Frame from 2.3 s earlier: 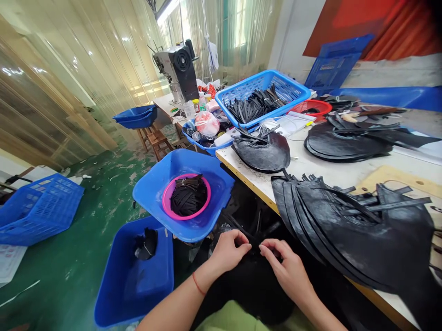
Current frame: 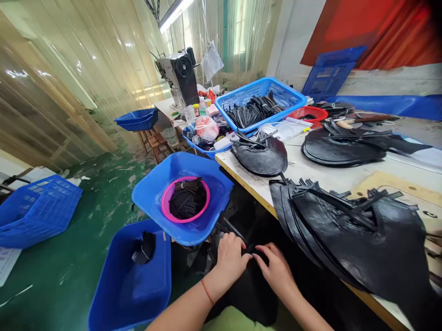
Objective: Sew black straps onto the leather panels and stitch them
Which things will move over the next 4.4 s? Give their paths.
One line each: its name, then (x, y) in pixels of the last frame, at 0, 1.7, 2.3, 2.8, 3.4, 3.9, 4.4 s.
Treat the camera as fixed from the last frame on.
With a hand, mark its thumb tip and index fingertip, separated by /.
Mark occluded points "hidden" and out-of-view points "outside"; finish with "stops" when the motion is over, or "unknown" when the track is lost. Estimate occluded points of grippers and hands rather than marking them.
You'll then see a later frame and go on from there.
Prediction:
black leather panel with straps: (250, 290) (354, 236) stops
left hand: (251, 257)/(246, 250) (246, 253)/(244, 252) (241, 242)/(242, 241) (254, 244)/(255, 240) (257, 231)/(254, 227) (257, 231)/(253, 228) (256, 233)/(252, 230)
right hand: (256, 252)/(253, 250) (269, 259)/(262, 254) (257, 240)/(257, 244) (267, 245)/(268, 242) (262, 251)/(264, 249) stops

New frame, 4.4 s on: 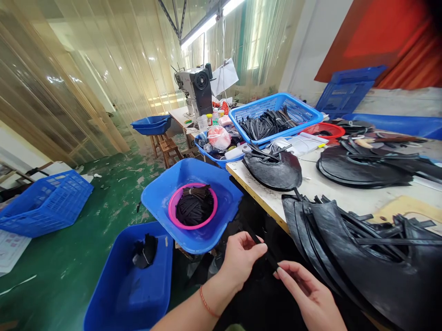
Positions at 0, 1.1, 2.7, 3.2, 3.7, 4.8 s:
black leather panel with straps: (264, 302) (359, 303) (308, 275) (353, 265) (383, 259) (383, 259)
black leather panel with straps: hidden hidden hidden hidden (259, 301) (267, 304)
left hand: (269, 247)/(265, 245) (279, 257)/(268, 254) (262, 238)/(254, 231) (251, 227)/(243, 211) (257, 269)/(253, 264) (256, 263)/(260, 263)
right hand: (277, 271)/(276, 268) (285, 268)/(286, 255) unknown

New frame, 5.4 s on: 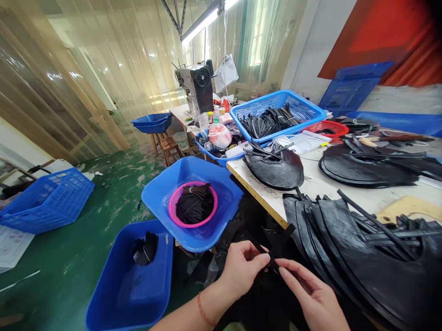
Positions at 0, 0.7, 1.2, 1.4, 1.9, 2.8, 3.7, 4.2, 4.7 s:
stack of black leather panels with straps: (359, 259) (359, 259) (359, 259) (359, 259) (359, 259) (359, 259) outside outside outside
black leather panel with straps: (268, 303) (315, 282) (379, 260) (379, 260) (379, 260) hidden hidden hidden hidden
black leather panel with straps: hidden (256, 307) (261, 308) (260, 308) (257, 304) (369, 262) (366, 265) (356, 259) (382, 275)
left hand: (271, 257)/(269, 254) (251, 233)/(248, 224) (253, 275)/(248, 272) (249, 273)/(250, 273) (252, 260)/(251, 250) (275, 219)/(263, 209) (334, 262)/(315, 246) (336, 273)/(320, 253) (349, 266)/(320, 252)

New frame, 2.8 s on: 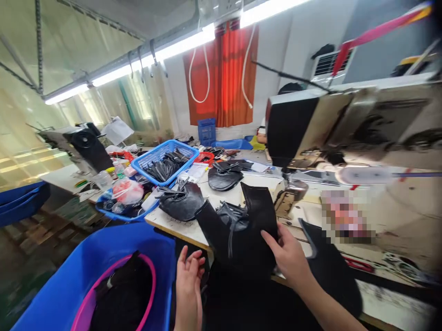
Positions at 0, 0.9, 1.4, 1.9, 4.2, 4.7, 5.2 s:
stack of black leather panels with straps: (236, 225) (250, 241) (249, 239) (256, 242) hidden (233, 213) (241, 240)
black leather panel with straps: (245, 246) (251, 243) (247, 242) (257, 244) hidden hidden hidden
left hand: (194, 260)/(188, 252) (240, 257)/(230, 251) (245, 264)/(234, 255) (245, 255)/(234, 255) unknown
right hand: (265, 233)/(266, 223) outside (425, 253)/(408, 242) (312, 226)/(307, 220) unknown

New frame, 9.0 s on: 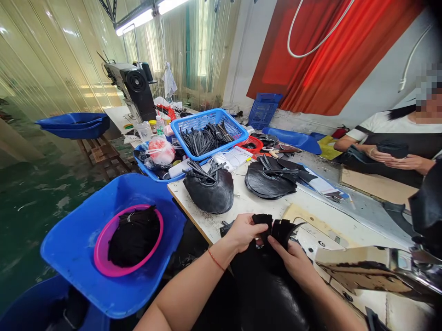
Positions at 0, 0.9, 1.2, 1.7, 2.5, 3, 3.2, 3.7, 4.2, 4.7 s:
stack of black leather panels with straps: (261, 285) (268, 281) (267, 279) (267, 286) (283, 286) (275, 284) (269, 286) (261, 290) (264, 287) (260, 286)
left hand: (275, 226)/(266, 228) (289, 230)/(279, 229) (288, 229)/(272, 229) (272, 221)/(269, 223) (250, 211)/(253, 219) (249, 224)/(254, 201) (269, 247)/(282, 222) (278, 263)/(279, 249) (279, 250)/(275, 249) (290, 255)/(289, 248)
right hand: (267, 236)/(259, 240) (269, 239)/(261, 236) (273, 236)/(261, 233) (274, 245)/(273, 234) (295, 259)/(286, 253) (293, 258)/(286, 245) (291, 257)/(286, 243) (290, 257)/(286, 247) (294, 252)/(286, 243) (285, 251)/(286, 240)

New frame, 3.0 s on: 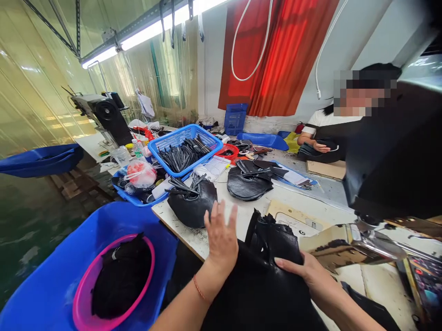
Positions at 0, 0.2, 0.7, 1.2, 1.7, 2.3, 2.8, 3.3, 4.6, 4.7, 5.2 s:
stack of black leather panels with straps: (266, 287) (260, 291) (254, 298) (257, 294) (252, 295) (252, 290) (251, 290) (250, 291) (255, 290) stops
left hand: (233, 231)/(233, 208) (253, 250)/(261, 223) (264, 264)/(264, 250) (262, 251)/(260, 250) (271, 253)/(271, 247) (266, 244)/(268, 236) (268, 251)/(269, 237) (262, 240)/(264, 238) (263, 241)/(261, 235) (263, 241)/(261, 235) (250, 234)/(236, 211)
right hand: (276, 256)/(271, 244) (274, 255)/(270, 242) (273, 255)/(270, 246) (276, 249)/(270, 242) (268, 250)/(269, 239) (266, 239)/(274, 256) (262, 235)/(263, 239) (262, 238)/(268, 246) (265, 238)/(267, 241) (265, 238)/(268, 241) (283, 247)/(293, 235)

